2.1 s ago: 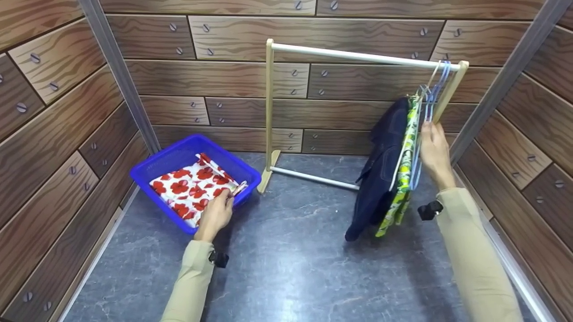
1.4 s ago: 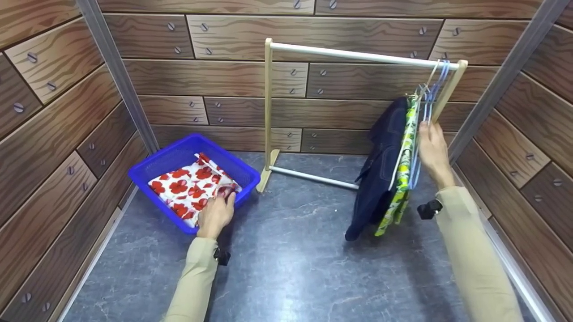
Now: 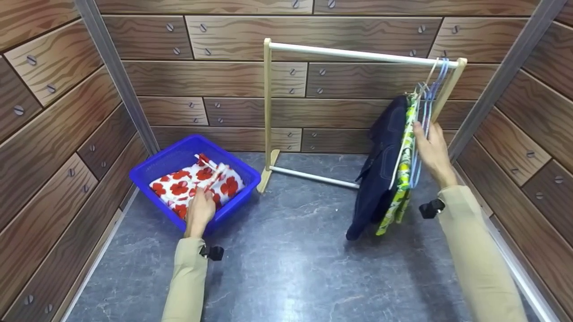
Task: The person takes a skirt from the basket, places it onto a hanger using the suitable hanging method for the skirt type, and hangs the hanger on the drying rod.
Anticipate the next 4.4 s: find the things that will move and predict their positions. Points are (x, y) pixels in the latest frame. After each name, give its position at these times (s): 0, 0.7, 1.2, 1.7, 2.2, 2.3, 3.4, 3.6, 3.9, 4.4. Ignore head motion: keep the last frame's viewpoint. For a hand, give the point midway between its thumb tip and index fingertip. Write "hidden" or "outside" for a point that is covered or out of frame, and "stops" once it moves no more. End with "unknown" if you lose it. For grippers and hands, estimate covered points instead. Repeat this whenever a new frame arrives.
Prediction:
white skirt with red flowers: (194, 186) (213, 171) (234, 157) (266, 160) (260, 180) (259, 181) (284, 203) (291, 202) (301, 211) (309, 211)
left hand: (218, 195) (215, 159) (234, 145) (273, 149) (293, 168) (298, 170) (338, 211) (331, 211) (293, 209) (277, 215)
right hand: (424, 126) (431, 122) (396, 129) (336, 165) (313, 174) (310, 172) (325, 185) (334, 190) (349, 183) (359, 193)

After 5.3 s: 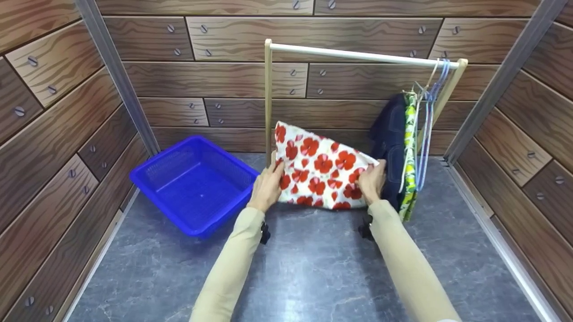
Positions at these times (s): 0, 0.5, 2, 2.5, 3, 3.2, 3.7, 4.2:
white skirt with red flowers: (321, 171) (317, 169) (315, 181) (315, 187) (309, 196) (309, 203) (311, 210) (311, 211)
left hand: (291, 176) (294, 195) (310, 201) (306, 211) (303, 239) stops
right hand: (378, 168) (373, 166) (353, 198) (359, 204) (354, 206) (352, 210) (352, 212) (349, 215)

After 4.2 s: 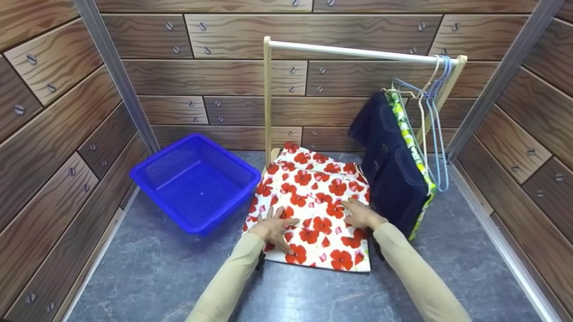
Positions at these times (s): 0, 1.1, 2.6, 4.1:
right hand: (349, 213) (362, 177) (438, 132) (459, 135)

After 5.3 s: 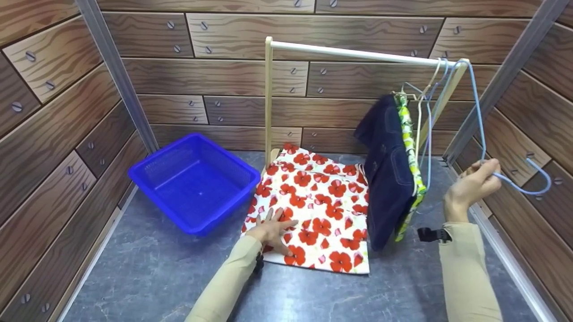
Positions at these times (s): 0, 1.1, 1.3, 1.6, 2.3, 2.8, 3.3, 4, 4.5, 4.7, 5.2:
light blue wire hanger: (466, 148) (439, 149) (423, 151) (397, 153) (368, 146) (380, 152) (390, 160) (389, 163) (384, 168) (378, 169) (376, 178)
right hand: (487, 168) (464, 160) (449, 157) (417, 160) (389, 158) (391, 156) (391, 164) (392, 168) (390, 169) (387, 164) (384, 168)

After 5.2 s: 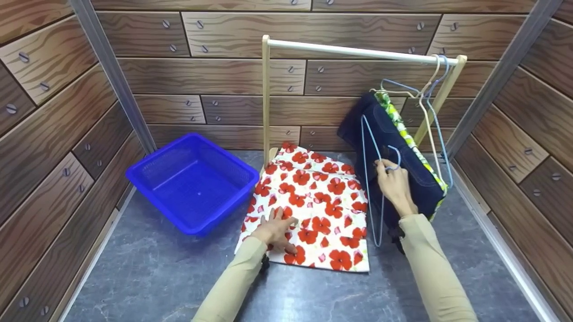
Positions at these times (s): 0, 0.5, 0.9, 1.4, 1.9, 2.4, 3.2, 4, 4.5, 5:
white skirt with red flowers: (309, 207) (309, 207) (309, 207) (308, 205) (299, 196) (292, 192) (290, 194) (304, 203) stops
light blue wire hanger: (375, 176) (379, 189) (380, 197) (381, 199) (380, 199) (377, 196) (369, 196) (369, 197) (362, 202) (358, 203)
left hand: (305, 237) (314, 243) (345, 263) (350, 258) (321, 197) (314, 196) (320, 202) (348, 245) (358, 246) (357, 248)
right hand: (382, 166) (386, 176) (387, 179) (389, 181) (390, 181) (389, 181) (378, 181) (373, 180) (365, 184) (362, 184)

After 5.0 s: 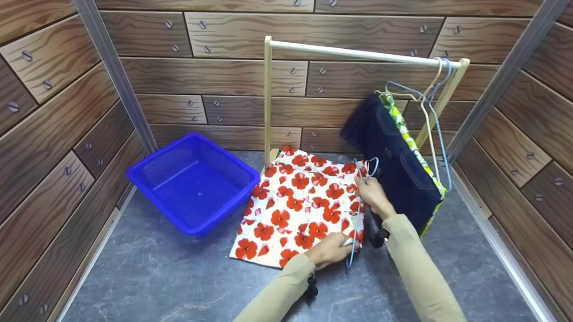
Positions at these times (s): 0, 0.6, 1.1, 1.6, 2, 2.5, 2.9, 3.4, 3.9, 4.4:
white skirt with red flowers: (302, 205) (303, 205) (303, 206) (303, 206) (302, 207) (303, 210) (305, 209) (311, 211) (308, 213) (316, 212)
light blue wire hanger: (359, 206) (355, 207) (346, 207) (336, 204) (326, 211) (321, 213) (317, 213) (302, 206) (299, 206) (304, 194)
left hand: (357, 251) (356, 247) (358, 235) (342, 199) (330, 194) (333, 197) (329, 192) (315, 186) (314, 185) (321, 174)
right hand: (362, 187) (361, 188) (352, 190) (356, 214) (354, 219) (358, 213) (351, 196) (356, 187) (360, 204) (363, 204)

